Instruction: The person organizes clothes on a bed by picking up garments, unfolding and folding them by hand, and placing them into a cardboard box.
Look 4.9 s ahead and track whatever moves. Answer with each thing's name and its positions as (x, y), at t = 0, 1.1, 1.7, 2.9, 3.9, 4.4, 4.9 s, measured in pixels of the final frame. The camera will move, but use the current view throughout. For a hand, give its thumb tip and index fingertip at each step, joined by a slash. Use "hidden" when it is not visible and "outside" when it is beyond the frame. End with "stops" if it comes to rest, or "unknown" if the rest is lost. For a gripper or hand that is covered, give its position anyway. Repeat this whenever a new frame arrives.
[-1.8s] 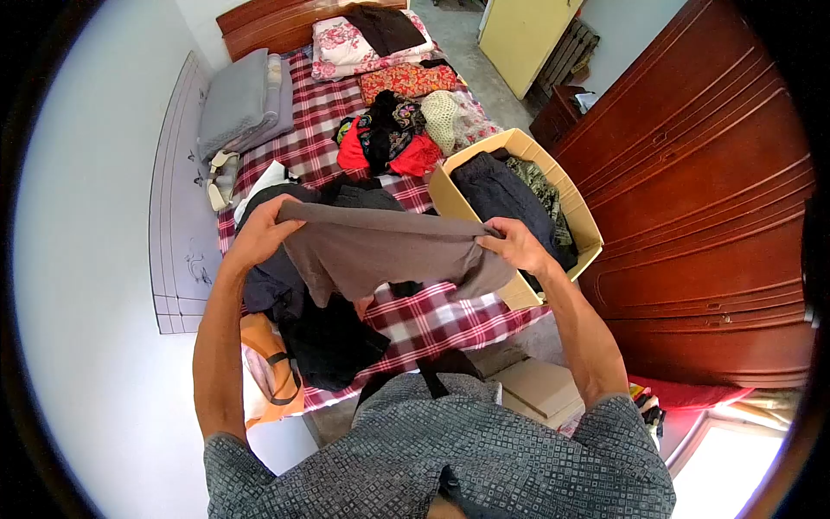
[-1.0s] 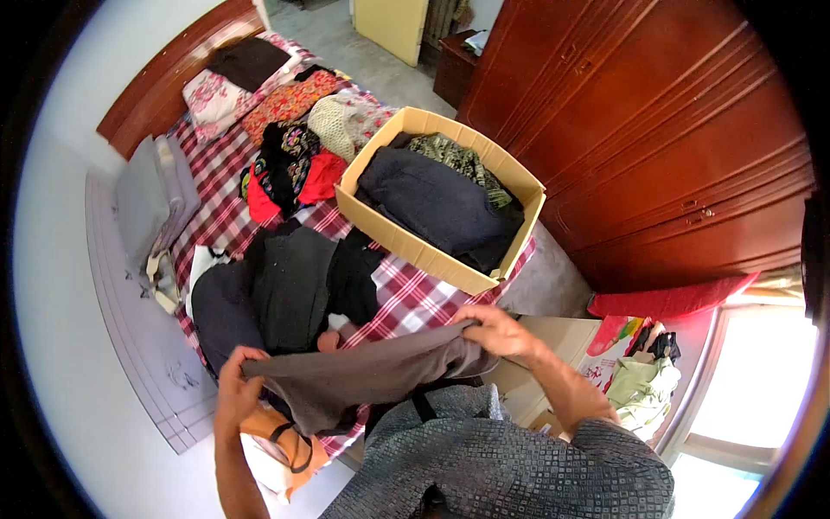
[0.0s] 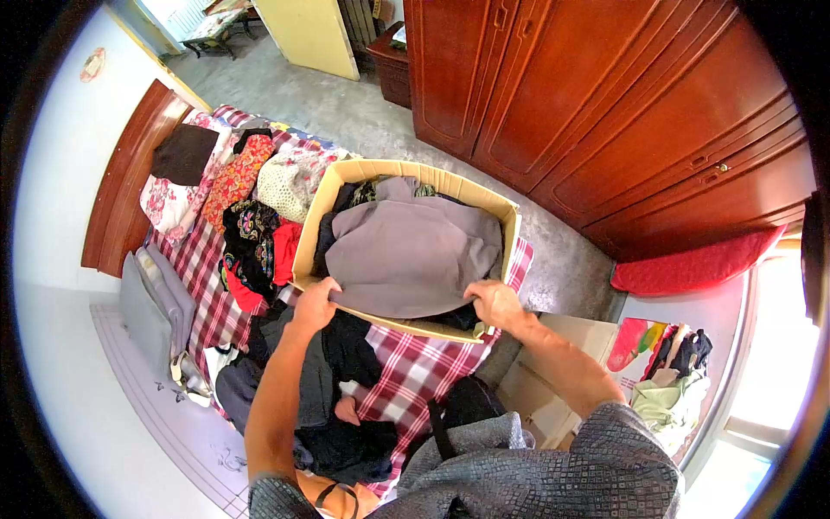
taupe gray top: (412, 253) (412, 251) (416, 243) (411, 238) (376, 244) (363, 263) (344, 293)
dark gray knit sweater: (311, 376) (311, 376) (311, 376) (311, 376) (311, 376) (311, 376) (294, 365)
left hand: (331, 304)/(335, 289) (339, 296)/(340, 276) (412, 258)/(417, 214) (372, 213)/(369, 208) (416, 242)/(394, 211) (340, 338)/(329, 332) (313, 411)/(322, 422)
right hand: (479, 300)/(470, 295) (451, 325)/(451, 303) (449, 294)/(478, 250) stops

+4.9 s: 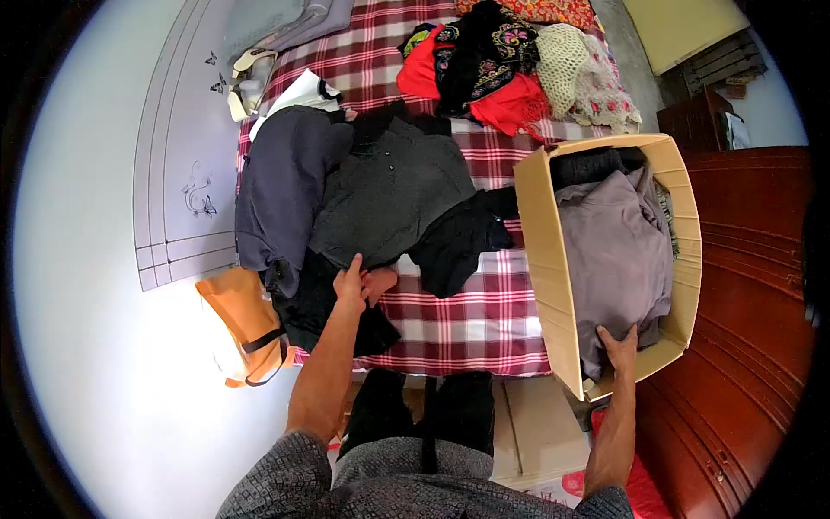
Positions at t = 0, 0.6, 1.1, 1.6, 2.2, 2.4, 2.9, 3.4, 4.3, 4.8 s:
dark gray knit sweater: (393, 195) (343, 218) (375, 248) (368, 242) (366, 254) (340, 243) outside (397, 205) (407, 206) (406, 217)
left hand: (354, 255)/(342, 268) (287, 269)/(296, 260) (332, 321)/(323, 315) (351, 293)/(338, 268) (353, 309)/(358, 289) (316, 269)/(330, 251) (104, 100)/(124, 58) (331, 286)/(351, 278) (351, 291)/(366, 284) (347, 312)/(365, 307)
right hand: (599, 330)/(637, 325) (410, 231)/(392, 234) (458, 283)/(467, 280) (450, 251)/(466, 220) (450, 248)/(455, 239) (457, 207)/(455, 190) outside (465, 287)/(469, 277) (431, 295)/(451, 264) (459, 316)/(464, 308)

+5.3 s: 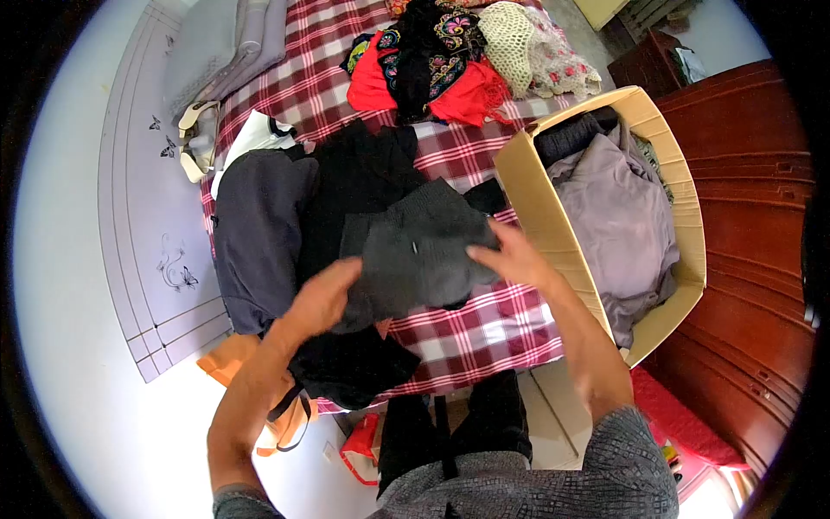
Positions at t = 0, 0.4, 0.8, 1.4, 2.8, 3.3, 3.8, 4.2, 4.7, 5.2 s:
dark gray knit sweater: (415, 253) (407, 238) (413, 235) (412, 257) (665, 246) (652, 227) (622, 215) (618, 221) stops
black sweater with fries design: (361, 175) (361, 175) (361, 175) (361, 175) (361, 175) (361, 175) (361, 175) (365, 216) (363, 217) (393, 282)
left hand: (349, 297)/(361, 271) (339, 295)/(314, 290) (368, 279)/(343, 272) (333, 283)/(332, 266) (582, 177)/(588, 147) (597, 254)/(625, 191) (553, 258)/(550, 228) (360, 311)/(355, 282) (336, 303)/(337, 282) (438, 410)/(436, 397)
right hand: (473, 262)/(472, 238) (473, 240)/(489, 245) (465, 246)/(493, 244) (476, 264)/(497, 277) (675, 321)/(701, 308) (610, 300)/(656, 272) (607, 294)/(653, 266) (616, 296)/(653, 265) (456, 286)/(456, 276) (460, 281)/(458, 282)

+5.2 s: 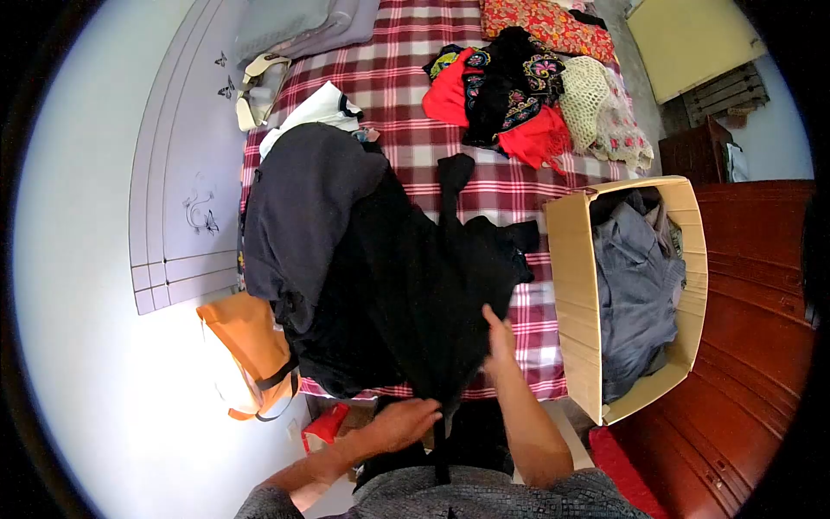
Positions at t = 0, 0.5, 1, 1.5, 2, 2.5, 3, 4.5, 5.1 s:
black sweater with fries design: (428, 292) (517, 311) (552, 393) (341, 436) (329, 385) (352, 398) (411, 468) (421, 289) (422, 290)
left hand: (437, 420)/(436, 408) (508, 449)/(492, 446) (426, 487)/(434, 478) (280, 373)/(318, 362) (289, 392)/(317, 380) (256, 373)/(285, 361) (354, 468)/(379, 451) (284, 280)/(295, 265) (235, 265)/(243, 260)
right hand: (485, 307)/(480, 307) (570, 312)/(542, 304) (659, 391)/(663, 352) outside/(319, 513) (394, 481)/(389, 445) (461, 418)/(461, 394) (461, 468)/(481, 405) (506, 321)/(521, 320) (505, 258)/(499, 243)

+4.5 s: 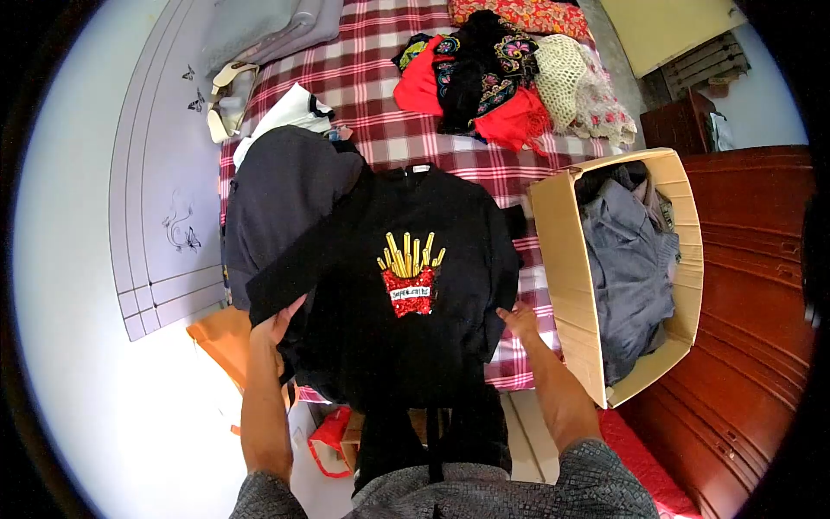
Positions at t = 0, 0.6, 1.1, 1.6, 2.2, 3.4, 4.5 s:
black sweater with fries design: (409, 285) (409, 287) (406, 285) (409, 288) (413, 289) (415, 232) (426, 287)
left hand: (268, 290)/(278, 274) (218, 280)/(225, 274) (328, 232)/(316, 225) (365, 372)/(341, 355) (350, 355)/(366, 361) (357, 269)/(348, 270) (359, 345)/(357, 333)
right hand: (499, 310)/(514, 307) (489, 248)/(482, 232) (415, 310)/(417, 306) (464, 377)/(479, 372) (487, 375)/(486, 392) (477, 274)/(483, 271) (506, 348)/(509, 329)

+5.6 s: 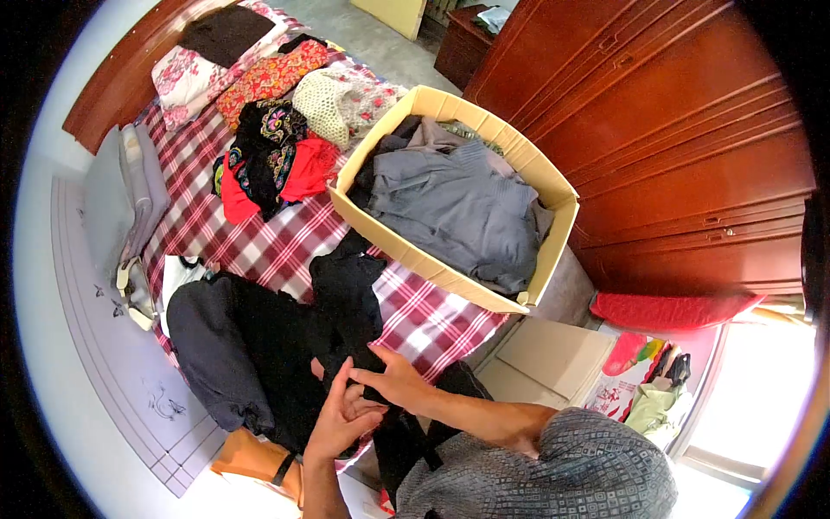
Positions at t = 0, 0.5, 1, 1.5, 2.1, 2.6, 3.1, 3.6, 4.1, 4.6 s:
black sweater with fries design: (344, 344) (380, 341) (474, 274) (498, 209) (502, 169) (468, 211) (466, 197) (458, 207) (462, 213) (463, 198)
left hand: (381, 413)/(352, 363) (303, 373)/(340, 337) (386, 271)/(403, 255) (432, 200)/(431, 174) (437, 133)/(443, 124) (429, 202)/(417, 205) (465, 238)/(462, 191) (467, 239)/(455, 202) (308, 397)/(271, 394) (243, 386)/(221, 375)
right hand: (352, 374)/(360, 351) (426, 382)/(397, 327) (574, 256)/(544, 232) (603, 227)/(580, 194) (607, 193)/(591, 160) (542, 240)/(542, 224) (501, 261)/(521, 215) (492, 266)/(518, 216) stops

